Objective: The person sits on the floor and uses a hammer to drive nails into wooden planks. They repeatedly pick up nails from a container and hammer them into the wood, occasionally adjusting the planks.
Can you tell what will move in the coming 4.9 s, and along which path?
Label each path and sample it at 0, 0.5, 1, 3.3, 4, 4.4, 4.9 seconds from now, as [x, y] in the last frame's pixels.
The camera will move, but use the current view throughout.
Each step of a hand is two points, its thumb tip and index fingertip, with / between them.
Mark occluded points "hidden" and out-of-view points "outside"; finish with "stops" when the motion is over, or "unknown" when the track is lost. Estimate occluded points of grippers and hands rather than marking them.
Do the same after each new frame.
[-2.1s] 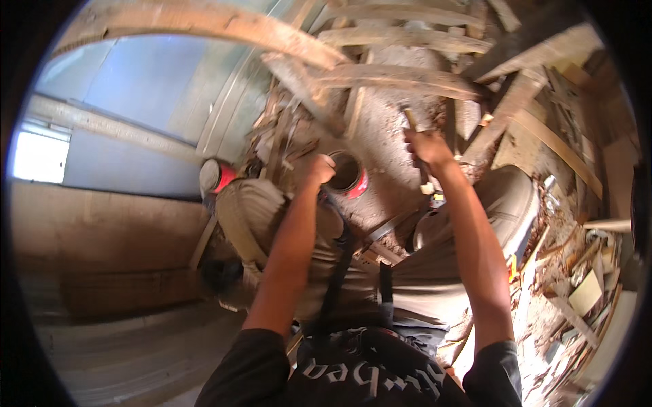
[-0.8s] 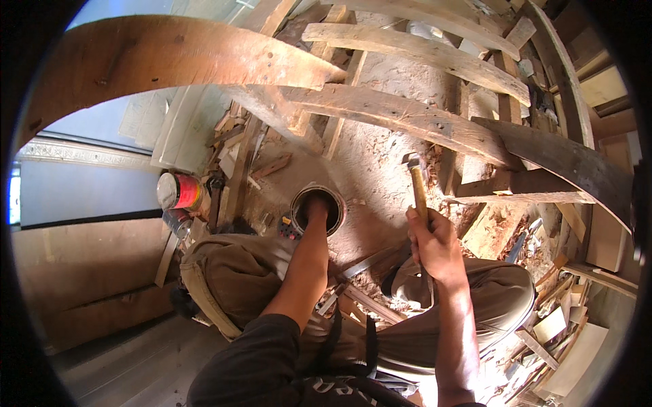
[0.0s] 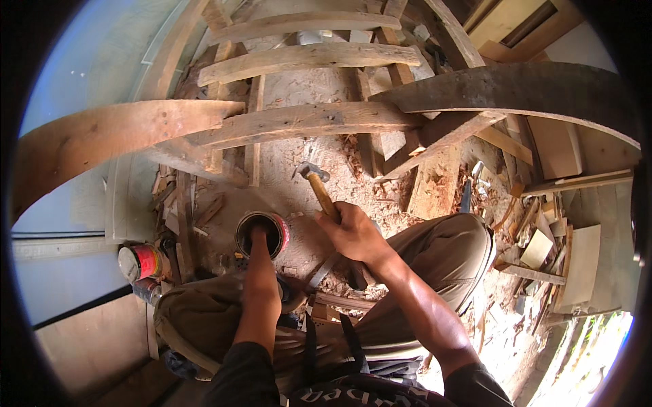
claw hammer with wooden handle: [321, 193] [321, 197] [332, 195] [480, 122] [480, 122] [470, 119] [480, 163]
small metal nail: hidden hidden hidden hidden [249, 203] [278, 199] [336, 170]
left hand: [266, 228]/[262, 229] [265, 230]/[261, 233] [272, 221]/[266, 226] [272, 200]/[270, 204] [261, 198]/[250, 191] [289, 193]/[280, 183] [368, 180]/[365, 177]
right hand: [318, 215]/[332, 225] [316, 217]/[334, 229] [327, 218]/[344, 226] [457, 114]/[455, 125] [454, 105]/[454, 120] [448, 104]/[450, 118] [465, 155]/[455, 163]

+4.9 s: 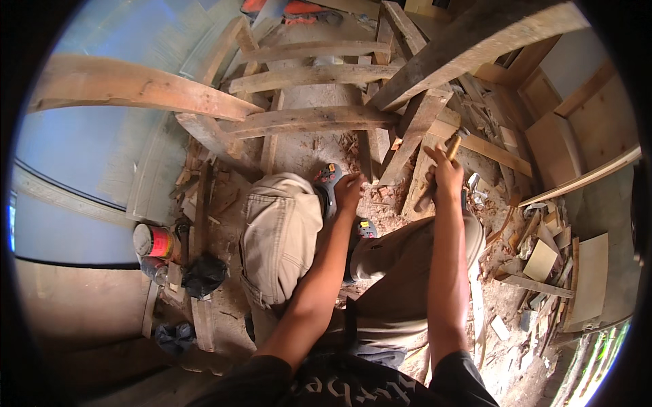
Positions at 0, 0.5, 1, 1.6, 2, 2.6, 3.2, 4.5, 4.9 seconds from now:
claw hammer with wooden handle: [452, 150] [420, 228] [416, 221] [394, 130] [404, 127] [378, 127] [367, 124] [380, 173] [346, 165]
small metal nail: [333, 164] [385, 142] [393, 145] [393, 139] [395, 138] [395, 139] [394, 139] hidden hidden
left hand: [360, 175]/[359, 175] [379, 135]/[381, 137] [389, 139]/[390, 139] [392, 140]/[393, 139] [394, 140]/[394, 139] [393, 141]/[394, 139] [394, 140]/[397, 140] [327, 72]/[325, 70] [292, 132]/[298, 108]
right hand: [437, 142]/[431, 153] [413, 234]/[416, 244] [409, 233]/[411, 240] [406, 147]/[409, 137] [417, 143]/[418, 134] [399, 136]/[386, 119] [394, 136]/[381, 121] [379, 193]/[387, 183] [353, 185]/[363, 180]

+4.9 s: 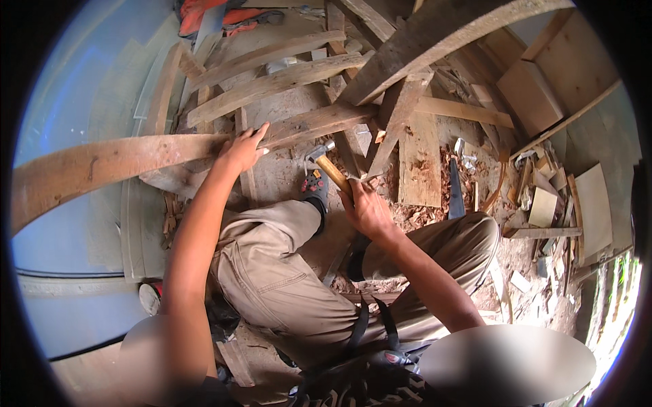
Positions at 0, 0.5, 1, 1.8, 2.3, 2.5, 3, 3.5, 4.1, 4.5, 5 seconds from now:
claw hammer with wooden handle: [333, 172] [337, 159] [352, 159] [383, 187] [402, 185] [407, 186] [415, 192] [412, 173] [347, 130] [341, 129] [334, 115]
small metal nail: hidden hidden hidden hidden hidden hidden [369, 135] [371, 134] [383, 134] [386, 133] [388, 135]
left hand: [266, 151]/[265, 123] [263, 150]/[266, 122] [263, 151]/[266, 123] [307, 132]/[303, 124] [362, 135]/[359, 139] [361, 128]/[359, 130] [360, 129]/[364, 133] [365, 131]/[366, 130] [377, 132]/[374, 127] [378, 132]/[376, 127] [385, 134]/[383, 129]
right hand: [345, 191]/[354, 183] [347, 180]/[353, 175] [358, 180]/[364, 173] [380, 206]/[386, 208] [396, 201]/[400, 210] [402, 202]/[405, 210] [411, 207]/[413, 215] [413, 198]/[414, 196] [381, 131]/[376, 123] [386, 132]/[372, 124] [390, 132]/[379, 124]

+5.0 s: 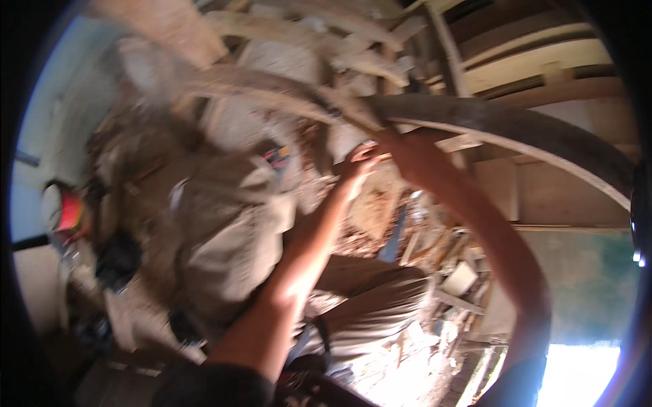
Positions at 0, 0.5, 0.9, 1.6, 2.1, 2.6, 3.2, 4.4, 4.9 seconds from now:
claw hammer with wooden handle: [351, 110] [366, 139] [366, 131] [351, 132] [352, 129] [379, 124] [367, 135] [353, 119] [363, 131]
left hand: [378, 154]/[375, 148] [375, 157]/[373, 147] [376, 158]/[374, 146] [376, 160]/[373, 143] [380, 159]/[375, 141] [342, 141]/[345, 135] [303, 75]/[287, 85] stops
right hand: [395, 159]/[388, 145] [396, 160]/[385, 145] [396, 157]/[397, 144] [389, 156]/[381, 140] [384, 154]/[384, 138] [394, 151]/[396, 142] [399, 154]/[399, 141] [392, 153]/[403, 145] [390, 146]/[397, 138]

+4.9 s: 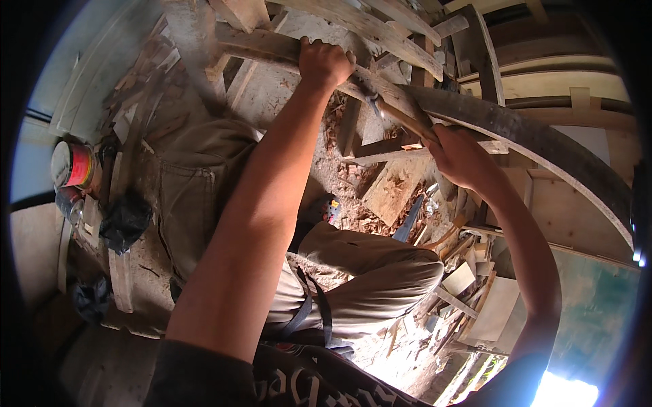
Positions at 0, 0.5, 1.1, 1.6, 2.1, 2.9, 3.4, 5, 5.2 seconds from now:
claw hammer with wooden handle: [403, 119] [422, 135] [382, 224] [377, 223] [387, 212] [345, 137] [352, 132] [380, 204] [379, 198]
left hand: [351, 53]/[331, 61] [351, 55]/[344, 54] [384, 139]/[396, 122] [380, 141]/[390, 122] [380, 135]/[386, 121] [292, 71]/[307, 39] [296, 73]/[305, 38] [394, 143]/[382, 124] [394, 140]/[383, 121]
right hand: [428, 139]/[434, 133] [446, 162]/[447, 157] [377, 252]/[371, 253] [370, 251]/[367, 252] [379, 237]/[376, 237] [346, 173]/[358, 170] [345, 168]/[352, 169] [368, 220]/[367, 226] [368, 217]/[366, 222]

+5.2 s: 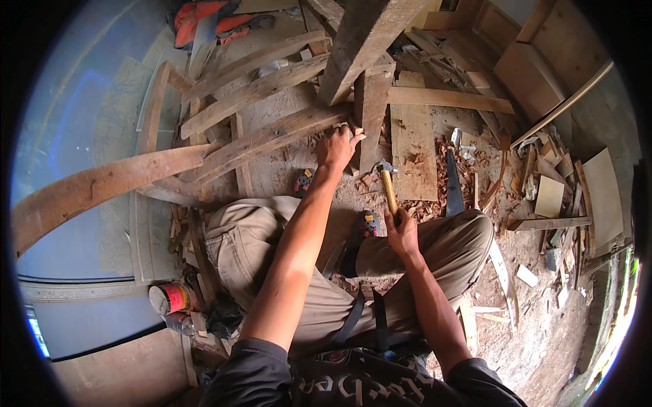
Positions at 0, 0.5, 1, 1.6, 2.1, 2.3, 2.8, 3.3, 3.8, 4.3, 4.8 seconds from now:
claw hammer with wooden handle: [388, 190] [386, 192] [337, 186] [308, 175] [334, 160] [329, 159] [379, 182] [390, 186] [390, 189] [388, 184] [330, 147]
left hand: [364, 136]/[347, 130] [365, 137]/[348, 129] [277, 115]/[263, 113] [279, 120]/[265, 124] [281, 119]/[267, 123] [281, 120]/[267, 124] [327, 140]/[322, 132] [363, 141]/[346, 128] [366, 136]/[345, 128] [354, 144]/[341, 127] [268, 120]/[257, 119]
right hand: [387, 212]/[395, 217] [385, 213]/[392, 219] [355, 212]/[364, 208] [331, 198]/[339, 192] [340, 188]/[348, 187] [333, 189]/[343, 188] [375, 208]/[384, 213] [386, 211]/[395, 217] [385, 212]/[396, 216] [380, 209]/[387, 215] [364, 167]/[360, 149]

